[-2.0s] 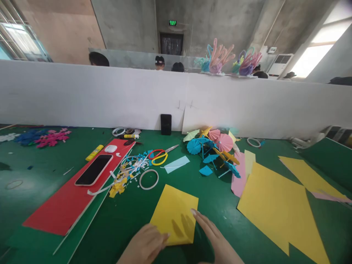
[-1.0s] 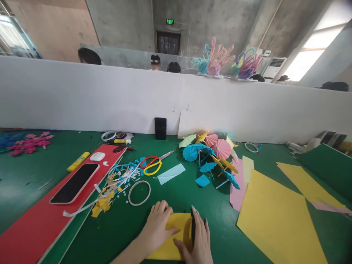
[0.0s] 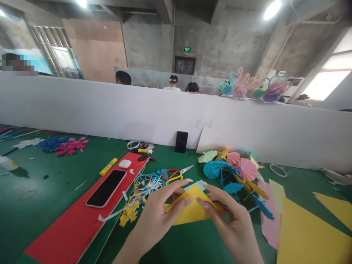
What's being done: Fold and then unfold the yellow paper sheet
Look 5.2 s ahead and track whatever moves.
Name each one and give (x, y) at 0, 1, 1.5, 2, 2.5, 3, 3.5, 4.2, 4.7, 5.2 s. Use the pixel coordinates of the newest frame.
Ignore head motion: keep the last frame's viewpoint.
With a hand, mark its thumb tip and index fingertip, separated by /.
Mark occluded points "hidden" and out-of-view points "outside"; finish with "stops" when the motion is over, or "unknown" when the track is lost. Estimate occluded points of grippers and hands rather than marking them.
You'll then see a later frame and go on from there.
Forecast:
yellow paper sheet: (194, 206) (191, 222) (190, 225) (188, 231) (188, 231) (185, 235) (181, 222) (182, 219) (190, 209) (188, 209)
left hand: (187, 198)/(190, 185) (189, 194)/(194, 193) (188, 197)/(195, 194) (189, 196)/(195, 194) (189, 194)/(194, 192) (186, 193)/(191, 195) (174, 182)/(178, 184) (168, 183)/(174, 182) (175, 189)/(181, 186) (173, 184)/(177, 182)
right hand: (205, 202)/(201, 189) (207, 208)/(198, 196) (209, 211)/(200, 202) (207, 212)/(197, 202) (207, 211)/(197, 201) (202, 209)/(193, 198) (204, 201)/(202, 197) (205, 195)/(207, 197) (215, 197)/(209, 189) (214, 197)/(207, 201)

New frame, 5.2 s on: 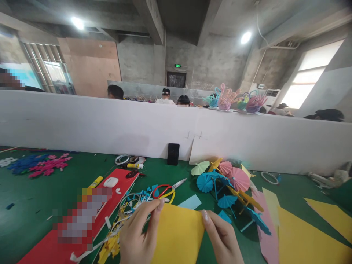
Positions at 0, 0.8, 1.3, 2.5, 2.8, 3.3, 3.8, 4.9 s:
yellow paper sheet: (176, 238) (182, 220) (184, 214) (194, 200) (194, 200) (210, 186) (214, 184) (215, 184)
left hand: (159, 207)/(163, 204) (169, 182)/(171, 183) (169, 178)/(171, 179) (182, 187)/(179, 201) (181, 187)/(182, 198) (191, 197)/(189, 208) (191, 191)/(191, 190) (189, 190)/(191, 194)
right hand: (204, 219)/(198, 223) (197, 197)/(193, 210) (194, 196)/(193, 211) (200, 200)/(203, 209) (201, 199)/(196, 201) (216, 188)/(212, 190) (220, 189)/(217, 191) (221, 190)/(217, 193)

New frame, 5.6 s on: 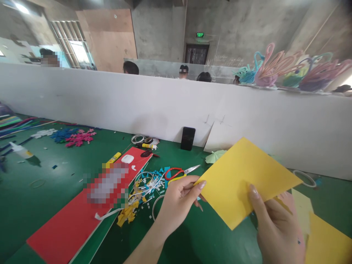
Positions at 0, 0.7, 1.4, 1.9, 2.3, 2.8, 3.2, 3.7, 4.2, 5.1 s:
yellow paper sheet: (242, 183) (234, 186) (215, 172) (207, 165) (207, 166) (207, 168) (206, 172) (202, 176) (198, 184) (199, 187)
left hand: (206, 185)/(211, 187) (205, 187)/(196, 204) (188, 178)/(182, 193) (184, 175)/(180, 186) (182, 176)/(179, 187) (185, 177)/(181, 188) (182, 180)/(178, 189) (175, 181)/(169, 192) (172, 182)/(164, 194) (173, 185)/(165, 197)
right hand: (248, 191)/(240, 190) (242, 193)/(237, 204) (215, 197)/(208, 205) (209, 197)/(205, 203) (205, 202)/(203, 206) (212, 195)/(202, 188) (210, 193)/(201, 192) (214, 193)/(204, 187) (215, 191)/(199, 201) (229, 184)/(221, 195)

